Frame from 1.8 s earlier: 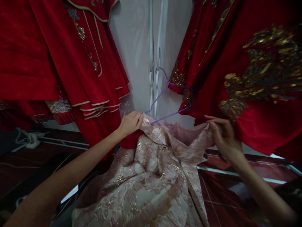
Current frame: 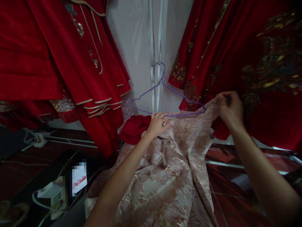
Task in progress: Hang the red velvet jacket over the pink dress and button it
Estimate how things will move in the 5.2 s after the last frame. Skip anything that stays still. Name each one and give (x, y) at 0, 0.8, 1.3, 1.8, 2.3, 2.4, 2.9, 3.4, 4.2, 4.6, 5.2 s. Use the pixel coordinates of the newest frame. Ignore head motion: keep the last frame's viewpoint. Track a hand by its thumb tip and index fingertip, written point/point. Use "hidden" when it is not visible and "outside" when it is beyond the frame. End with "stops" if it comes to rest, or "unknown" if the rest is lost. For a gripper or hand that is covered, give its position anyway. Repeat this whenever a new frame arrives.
pink brocade dress: (163, 172) (166, 173) (162, 170) (161, 170) (161, 170) (161, 170) (160, 170) (160, 170) (160, 165) (161, 167) (162, 165)
purple wire hanger: (161, 88) (161, 88) (166, 85) stops
left hand: (170, 123)/(168, 126) (180, 120)/(184, 124) (130, 111)/(131, 114) (128, 111)/(129, 113) (128, 110)/(129, 112) (128, 110)/(130, 112) (127, 113)/(129, 114) (127, 112)/(129, 113) (127, 112)/(129, 112) (139, 101)/(140, 105) (138, 116)/(138, 117)
right hand: (221, 98)/(219, 96) (195, 91)/(195, 91) (194, 92)/(195, 93) (193, 92)/(195, 93) (193, 93)/(195, 94) (193, 93)/(195, 94) (192, 93)/(195, 94) (193, 93)/(195, 93) (193, 91)/(196, 93) (192, 92)/(195, 94) (192, 93)/(193, 93)

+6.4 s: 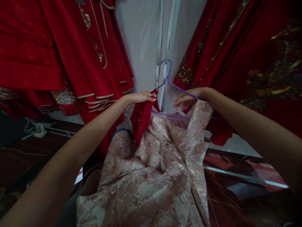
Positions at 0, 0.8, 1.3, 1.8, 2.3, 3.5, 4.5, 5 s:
red velvet jacket: (143, 117) (140, 115) (140, 115) (139, 116) (137, 116) (161, 107) (173, 107) (169, 120)
left hand: (156, 101)/(154, 104) (148, 97)/(151, 98) (150, 97)/(152, 98) (152, 98)/(153, 99) (151, 97)/(153, 99) (157, 99)/(156, 102) (154, 112)/(156, 113) (164, 122)/(160, 125)
right hand: (174, 103)/(176, 106) (162, 102)/(163, 116) (164, 104)/(164, 108) (165, 106)/(164, 114) (164, 105)/(160, 113) (238, 101)/(235, 94) (203, 103)/(204, 110) (173, 120)/(175, 116)

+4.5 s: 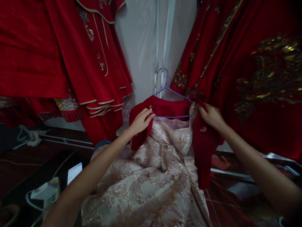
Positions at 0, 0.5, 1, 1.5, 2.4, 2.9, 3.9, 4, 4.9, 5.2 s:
red velvet jacket: (171, 110) (168, 123) (167, 125) (166, 126) (167, 125) (168, 125) (165, 123) (166, 124) (165, 123) (164, 122)
left hand: (155, 116)/(156, 117) (164, 125)/(160, 128) (164, 126)/(162, 120) (162, 126)/(164, 122) (166, 121)/(167, 121) (169, 119)/(170, 119) (160, 134)/(161, 132) (159, 133)/(160, 134) (151, 129)/(150, 124) (152, 128)/(151, 124)
right hand: (198, 106)/(199, 112) (172, 122)/(174, 119) (173, 120)/(170, 118) (168, 120)/(168, 119) (169, 119)/(170, 116) (171, 121)/(169, 114) (163, 142)/(163, 134) (162, 140)/(162, 135) (162, 136)/(167, 131) (151, 129)/(154, 124)

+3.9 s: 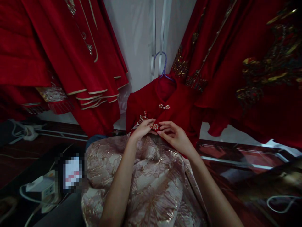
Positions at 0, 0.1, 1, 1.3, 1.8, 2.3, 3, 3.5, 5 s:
left hand: (158, 125)/(158, 123) (156, 124)/(157, 126) (148, 120)/(147, 115) (148, 119)/(147, 115) (147, 118)/(147, 116) (146, 118)/(147, 117) (146, 118)/(146, 114) (147, 118)/(147, 114) (153, 139)/(152, 135)
right hand: (160, 133)/(160, 125) (159, 131)/(160, 126) (159, 127)/(164, 121) (148, 120)/(152, 114) (150, 116)/(152, 115) (153, 115)/(153, 113) (150, 118)/(150, 115) (150, 117)/(149, 115) (164, 136)/(167, 134)

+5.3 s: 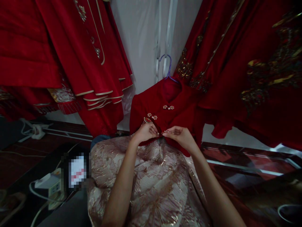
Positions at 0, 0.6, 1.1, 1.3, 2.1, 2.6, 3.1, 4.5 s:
left hand: (158, 136)/(157, 133) (160, 138)/(158, 136) (159, 136)/(158, 135) (156, 137)/(156, 134) (162, 138)/(158, 135) (151, 118)/(153, 119) (152, 118)/(152, 120) (170, 106)/(168, 103)
right hand: (165, 134)/(166, 132) (162, 134)/(161, 132) (161, 134)/(162, 132) (163, 134)/(164, 130) (162, 136)/(163, 134) (171, 140)/(170, 139) (166, 142)/(166, 141) (173, 94)/(170, 90)

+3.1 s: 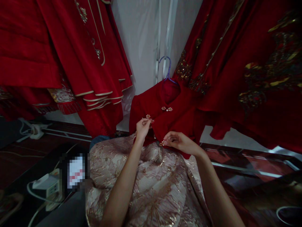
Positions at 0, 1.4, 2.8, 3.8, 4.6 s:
pink brocade dress: (149, 182) (149, 182) (156, 165) (155, 167) (158, 169)
red velvet jacket: (165, 118) (168, 117) (132, 134) stops
left hand: (151, 119)/(152, 121) (169, 108)/(168, 104) (137, 99)/(139, 98) (161, 116)/(163, 118) (171, 119)/(171, 122)
right hand: (166, 143)/(165, 142) (172, 96)/(169, 92) (208, 92)/(208, 93) (223, 101)/(222, 99) (198, 92)/(197, 92)

